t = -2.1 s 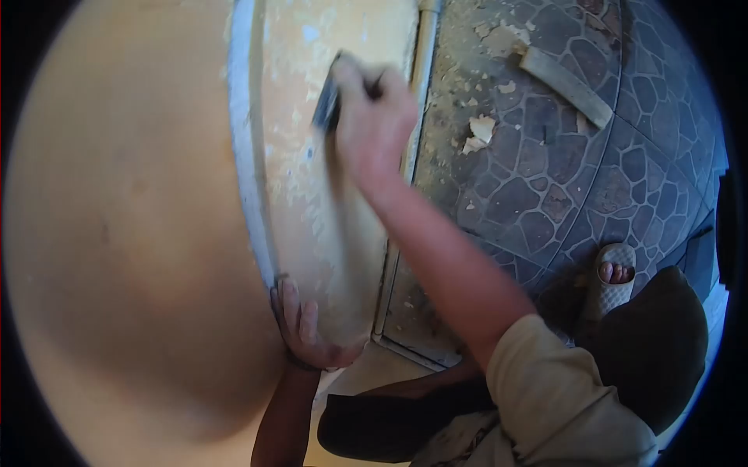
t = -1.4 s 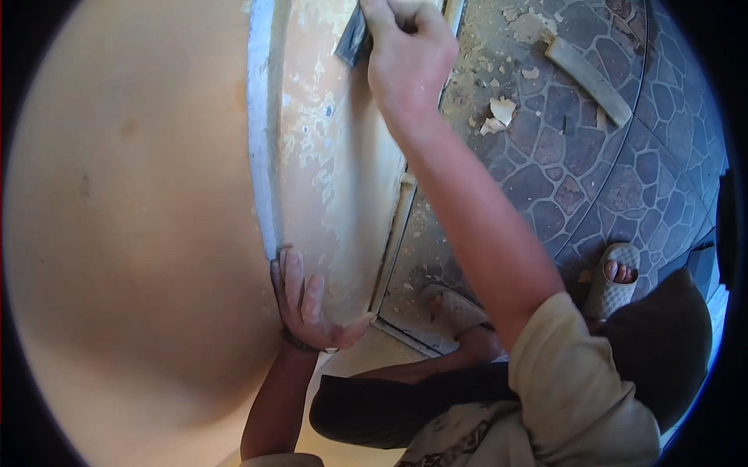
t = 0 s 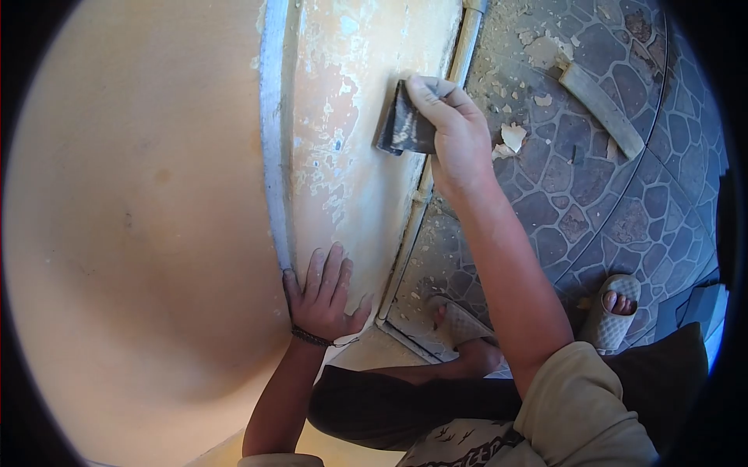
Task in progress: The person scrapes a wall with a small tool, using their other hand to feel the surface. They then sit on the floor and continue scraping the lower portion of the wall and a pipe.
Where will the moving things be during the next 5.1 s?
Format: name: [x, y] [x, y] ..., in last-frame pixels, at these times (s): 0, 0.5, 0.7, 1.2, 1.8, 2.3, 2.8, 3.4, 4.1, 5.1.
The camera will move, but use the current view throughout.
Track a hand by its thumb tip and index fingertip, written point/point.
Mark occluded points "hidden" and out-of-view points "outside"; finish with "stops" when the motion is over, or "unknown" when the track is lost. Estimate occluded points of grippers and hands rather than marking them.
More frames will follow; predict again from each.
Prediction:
folded dark sandpaper: [407, 119] [406, 124] [411, 126] [355, 192] [333, 250] [381, 183] [356, 204] [361, 190] [363, 159] [374, 140]
right hand: [416, 79]/[411, 81] [422, 95]/[402, 83] [414, 101]/[403, 91] [342, 202]/[360, 109] [326, 266]/[323, 180] [363, 189]/[368, 158] [353, 183]/[365, 169] [360, 164]/[368, 160] [364, 139]/[374, 139] [366, 112]/[383, 112]

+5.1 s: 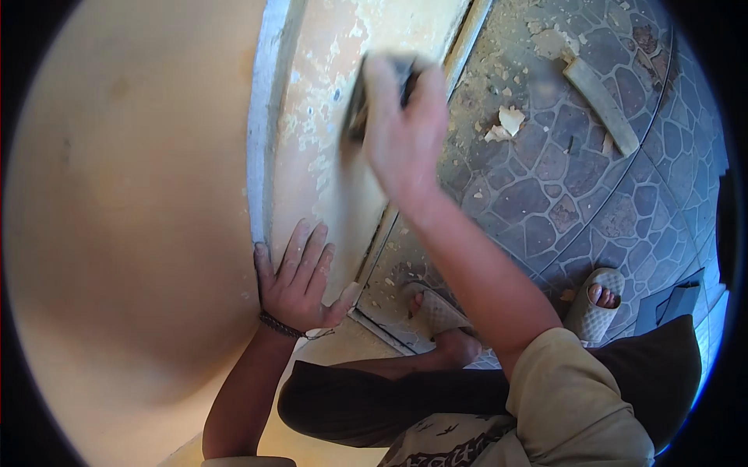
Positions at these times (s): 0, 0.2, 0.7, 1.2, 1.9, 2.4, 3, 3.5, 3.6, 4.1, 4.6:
folded dark sandpaper: [376, 96] [356, 143] [360, 117] [381, 76] [349, 117] [368, 96] [356, 110] [374, 72] [362, 91] [366, 99] [393, 30]
right hand: [374, 62]/[389, 69] [346, 118]/[361, 114] [360, 83]/[373, 86] [382, 57]/[389, 71] [358, 68]/[368, 80] [377, 52]/[385, 63] [354, 69]/[365, 73] [374, 38]/[386, 50] [354, 63]/[369, 69] [367, 70]/[377, 77] [395, 13]/[403, 27]

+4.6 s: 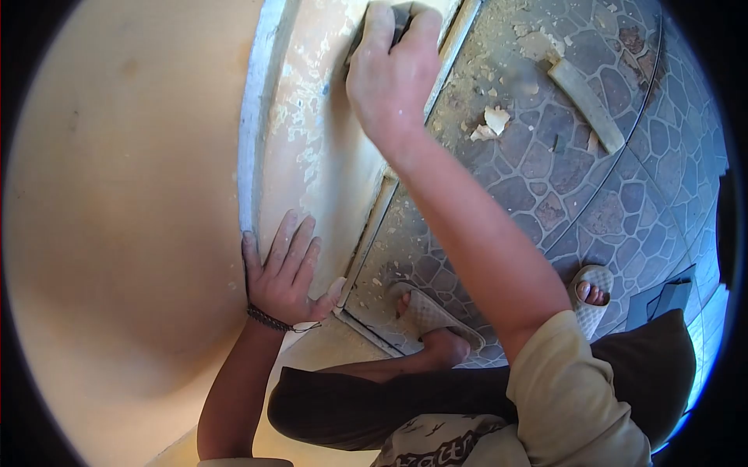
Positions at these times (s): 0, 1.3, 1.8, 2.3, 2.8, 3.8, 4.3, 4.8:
folded dark sandpaper: [380, 30] [345, 85] [363, 60] [378, 41] [359, 68] [363, 9] [321, 75] [369, 174]
right hand: [382, 14]/[390, 27] [344, 57]/[355, 64] [362, 30]/[377, 37] [373, 13]/[391, 22] [361, 36]/[374, 46] outside [305, 55]/[322, 49] [354, 153]/[365, 159]

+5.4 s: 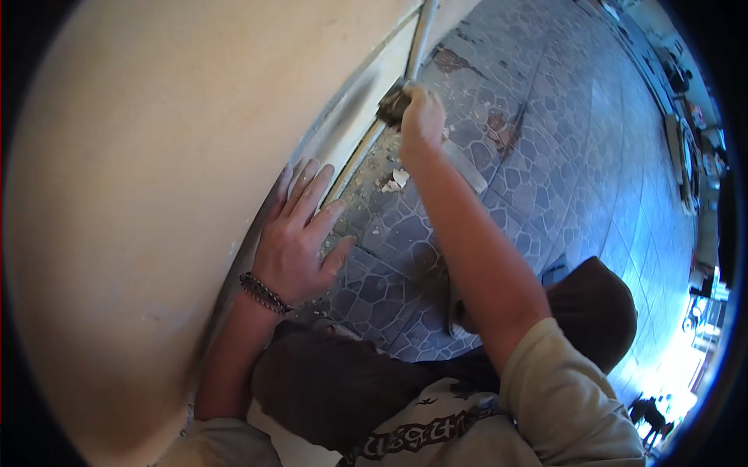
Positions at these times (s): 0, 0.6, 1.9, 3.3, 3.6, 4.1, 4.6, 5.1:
folded dark sandpaper: [395, 104] [349, 109] hidden [373, 75] [380, 65] [369, 88] [386, 71] [382, 78]
left hand: [345, 239]/[341, 206] [370, 178]/[329, 142] [365, 395]/[326, 378] [348, 181]/[306, 151] [354, 183]/[305, 156] [361, 166]/[314, 143] [351, 157]/[316, 140] [345, 161]/[313, 147]
right hand: [410, 88]/[405, 90] [374, 102]/[363, 106] unknown

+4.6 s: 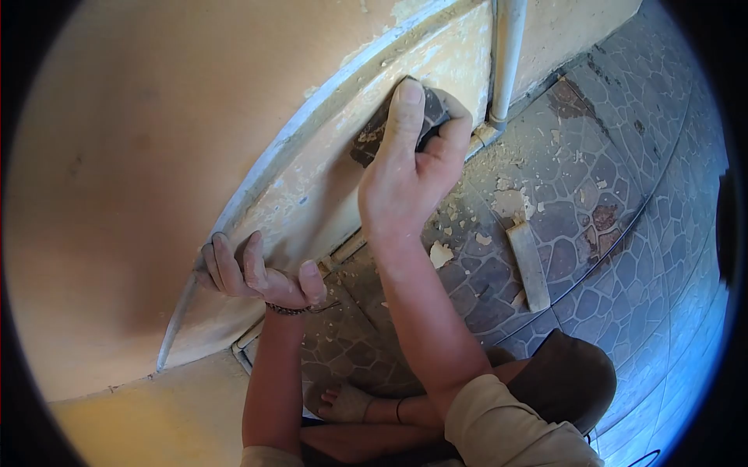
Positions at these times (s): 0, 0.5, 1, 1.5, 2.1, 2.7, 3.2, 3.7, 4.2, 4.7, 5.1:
folded dark sandpaper: [395, 123] [380, 140] [371, 151] [343, 155] [360, 156] [324, 242] [276, 379] [257, 365] [275, 313] [372, 185] [363, 111]
left hand: [306, 262]/[251, 234] [308, 257]/[254, 237] [312, 251]/[252, 230] [313, 245]/[256, 228] [295, 248]/[255, 232] [274, 291]/[243, 264] [276, 410]/[249, 394] [259, 391]/[233, 368] [266, 315]/[282, 312] [279, 293]/[295, 291] [263, 311]/[245, 293]
right hand: [411, 93]/[414, 91] [377, 107]/[379, 113] [365, 117]/[369, 125] [327, 133]/[344, 133] [348, 137]/[357, 148] [335, 214]/[331, 216] [269, 377]/[256, 342] [260, 378]/[251, 340] [284, 313]/[285, 295] [348, 181]/[366, 177] [328, 149]/[368, 132]

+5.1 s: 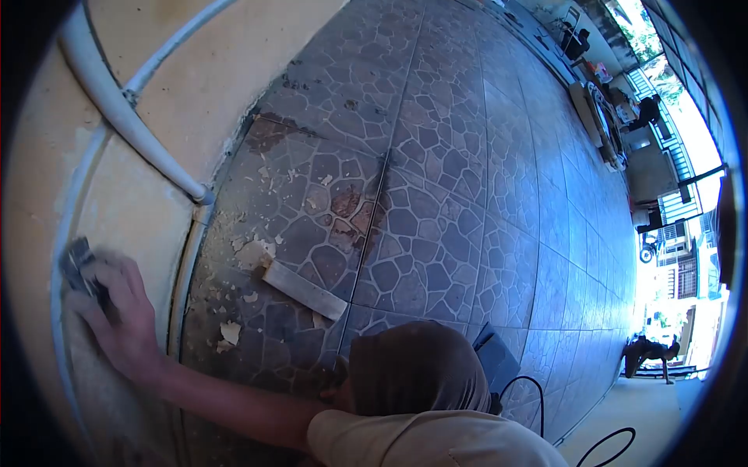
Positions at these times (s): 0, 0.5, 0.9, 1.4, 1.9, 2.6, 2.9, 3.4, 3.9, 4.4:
folded dark sandpaper: [85, 272] [105, 309] [96, 285] [93, 315] [98, 349] [95, 338] [89, 308] [107, 314] [154, 318] hidden
left hand: [139, 446]/[123, 441] [147, 419]/[115, 422] [138, 415]/[96, 417] [133, 416]/[98, 426] [131, 413]/[93, 427] [135, 415]/[95, 420] [142, 413]/[96, 410] [175, 442]/[104, 409] outside/[142, 461] unknown
right hand: [83, 310]/[93, 286] [92, 324]/[104, 302] [80, 300]/[93, 283] [89, 316]/[97, 313] [87, 336]/[97, 336] [85, 321]/[102, 322] [84, 304]/[97, 299] [103, 308]/[112, 302] [140, 309]/[149, 300] unknown

